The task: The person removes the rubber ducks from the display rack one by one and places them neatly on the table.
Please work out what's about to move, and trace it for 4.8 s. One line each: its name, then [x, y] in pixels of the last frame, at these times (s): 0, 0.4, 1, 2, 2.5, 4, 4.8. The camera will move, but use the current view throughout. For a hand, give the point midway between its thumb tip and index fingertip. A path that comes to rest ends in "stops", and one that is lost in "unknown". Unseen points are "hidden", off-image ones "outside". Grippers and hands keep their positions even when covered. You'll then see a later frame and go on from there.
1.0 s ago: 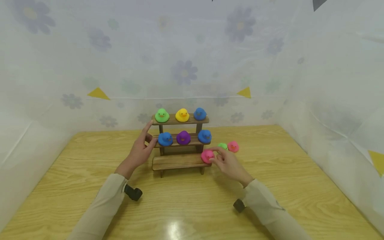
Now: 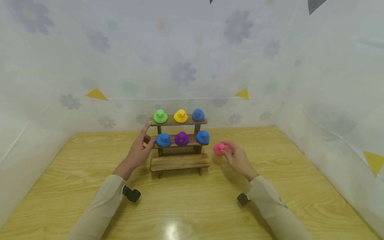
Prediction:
pink rubber duck: [220, 149] [225, 148] [232, 146] [243, 144] [244, 148] stops
right hand: [222, 147] [227, 145] [235, 142] [247, 141] [248, 144] [245, 144] [232, 141]

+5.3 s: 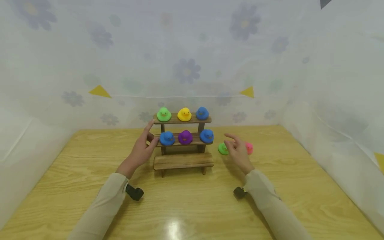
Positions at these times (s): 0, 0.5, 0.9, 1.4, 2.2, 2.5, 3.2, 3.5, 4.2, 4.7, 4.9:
blue rubber duck: [207, 136] [207, 136] [207, 136] [207, 136] [207, 136] [208, 137] [210, 137] [211, 138] [218, 140] [221, 144] [224, 146]
right hand: [226, 137] [224, 137] [220, 135] [214, 136] [211, 135] [211, 135] [214, 137] [216, 139] [223, 142] [225, 144] [228, 147]

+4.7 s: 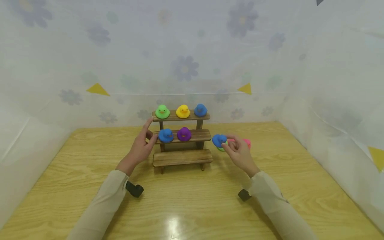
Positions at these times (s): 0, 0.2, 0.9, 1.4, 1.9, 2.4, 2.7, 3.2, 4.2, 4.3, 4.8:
blue rubber duck: [220, 141] [222, 143] [224, 148] [225, 151] [224, 155] stops
right hand: [224, 141] [226, 143] [229, 149] [229, 151] [228, 155] [228, 155] [228, 155] [230, 156] [230, 156] [230, 156] [231, 152]

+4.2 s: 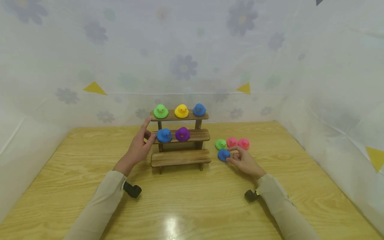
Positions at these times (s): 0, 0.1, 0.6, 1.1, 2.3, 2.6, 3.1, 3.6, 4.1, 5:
right hand: [229, 156] [229, 155] [229, 152] [227, 148] [211, 137] [208, 136] [204, 134] [201, 134] [197, 135] [186, 134]

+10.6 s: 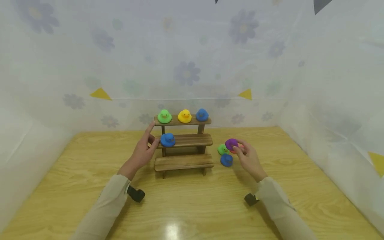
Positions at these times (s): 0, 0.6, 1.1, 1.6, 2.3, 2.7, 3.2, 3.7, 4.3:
purple rubber duck: [232, 144] [237, 143] [237, 146] [238, 151] [238, 158] stops
right hand: [234, 144] [239, 143] [240, 146] [240, 151] [241, 157] [241, 159] [241, 157] [240, 155] [237, 155]

